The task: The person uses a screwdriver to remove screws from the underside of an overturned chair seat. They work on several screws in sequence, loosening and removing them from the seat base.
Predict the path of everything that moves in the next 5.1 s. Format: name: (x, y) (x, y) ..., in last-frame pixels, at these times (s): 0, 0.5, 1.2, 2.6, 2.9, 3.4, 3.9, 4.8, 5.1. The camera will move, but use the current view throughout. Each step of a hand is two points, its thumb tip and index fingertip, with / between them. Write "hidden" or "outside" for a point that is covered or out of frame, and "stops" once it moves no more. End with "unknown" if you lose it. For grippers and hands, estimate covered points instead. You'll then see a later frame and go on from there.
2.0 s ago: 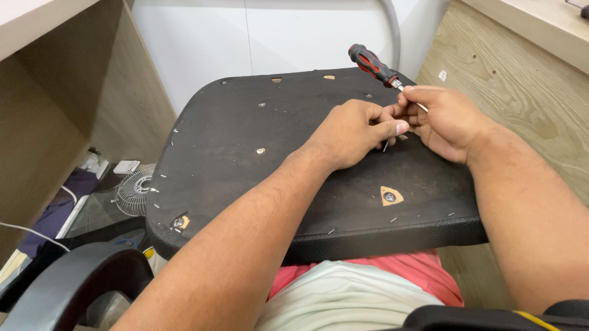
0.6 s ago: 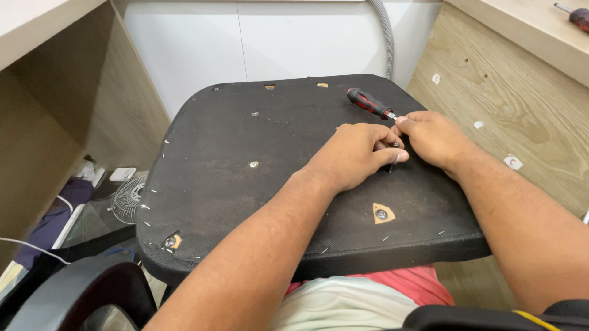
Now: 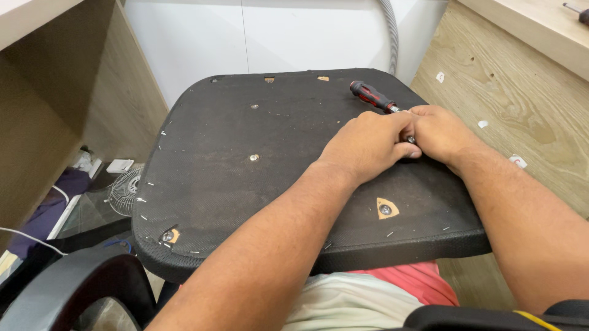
red and black screwdriver: (388, 105) (390, 107) (390, 109) (441, 82) (435, 74) (430, 82) (429, 77) (444, 69) (442, 71)
dark metal screw: (410, 143) (395, 147) (389, 160) (409, 154) (415, 134) (397, 142) (408, 149) (397, 149) (393, 146)
left hand: (416, 152)/(402, 139) (396, 153)/(396, 152) (398, 171)/(410, 154) (425, 137)/(414, 152) (425, 146)/(410, 153) (402, 157)/(387, 155) (405, 159)/(398, 158) (401, 165)/(387, 164) (397, 164)/(382, 166)
right hand: (404, 125)/(398, 135) (404, 116)/(402, 134) (403, 118)/(405, 135) (439, 91)/(425, 99) (427, 91)/(414, 93) (422, 99)/(410, 103) (419, 99)/(405, 97) (413, 100)/(416, 91) (413, 103)/(412, 91)

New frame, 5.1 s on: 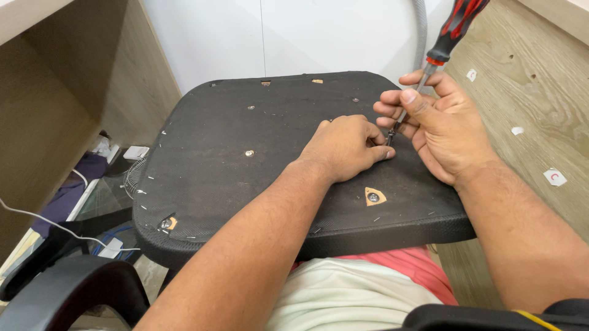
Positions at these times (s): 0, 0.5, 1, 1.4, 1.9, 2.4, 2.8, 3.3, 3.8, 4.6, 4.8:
red and black screwdriver: (434, 62) (440, 62) (430, 74) (436, 74) (434, 75) (438, 69) (436, 70) (417, 69) (420, 67) (406, 78) (404, 78)
dark metal screw: (389, 138) (377, 131) (377, 133) (388, 138) hidden hidden hidden (391, 127) stops
left hand: (393, 155)/(378, 158) (375, 145)/(366, 147) (381, 139)/(377, 132) (383, 141)/(390, 138) (383, 140)/(384, 138) (389, 139)/(390, 127) (391, 140)/(390, 144) (396, 136)/(386, 134) (395, 134)/(389, 136) (389, 135)/(386, 136) (390, 137)/(387, 139)
right hand: (407, 94)/(406, 82) (413, 88)/(414, 83) (412, 100)/(410, 95) (416, 97)/(414, 92) (416, 97)/(413, 94) (416, 93)/(416, 89) (415, 93)/(414, 89) (397, 95)/(396, 90) (399, 93)/(399, 90) (393, 103)/(393, 100) (396, 104)/(395, 99)

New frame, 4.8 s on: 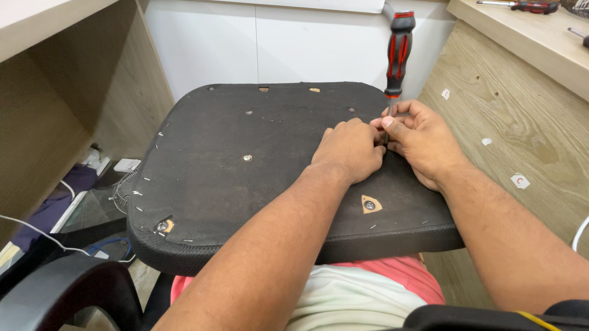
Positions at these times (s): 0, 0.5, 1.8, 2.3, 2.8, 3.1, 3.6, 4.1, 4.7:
red and black screwdriver: (393, 96) (396, 99) (405, 99) (402, 97) (397, 99) (409, 101) (404, 97) (392, 95) (400, 94)
dark metal screw: (384, 141) (384, 144) (385, 149) (386, 152) (386, 152) (386, 152) (386, 152) (389, 150) (391, 145)
left hand: (380, 151)/(377, 153) (377, 156)/(379, 148) (380, 162)/(381, 143) (380, 163)/(380, 145) (381, 165)/(381, 146) (380, 166)/(382, 149) (380, 165)/(383, 147) (377, 160)/(377, 153) (378, 154)/(380, 147)

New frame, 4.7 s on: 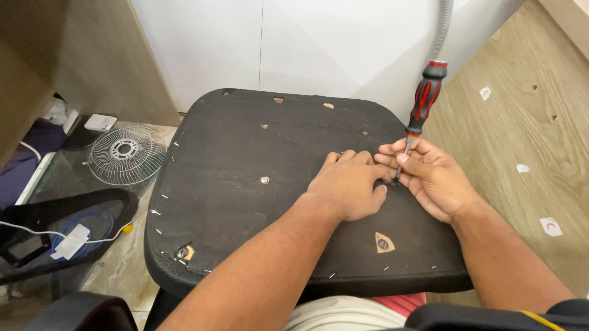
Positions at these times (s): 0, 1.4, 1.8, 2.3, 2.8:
red and black screwdriver: (413, 134) (417, 138) (415, 136) (414, 131) (425, 133)
left hand: (382, 191)/(385, 181) (382, 201)/(383, 180) (383, 200)/(381, 180) (370, 188)/(367, 171) (374, 183)/(361, 179)

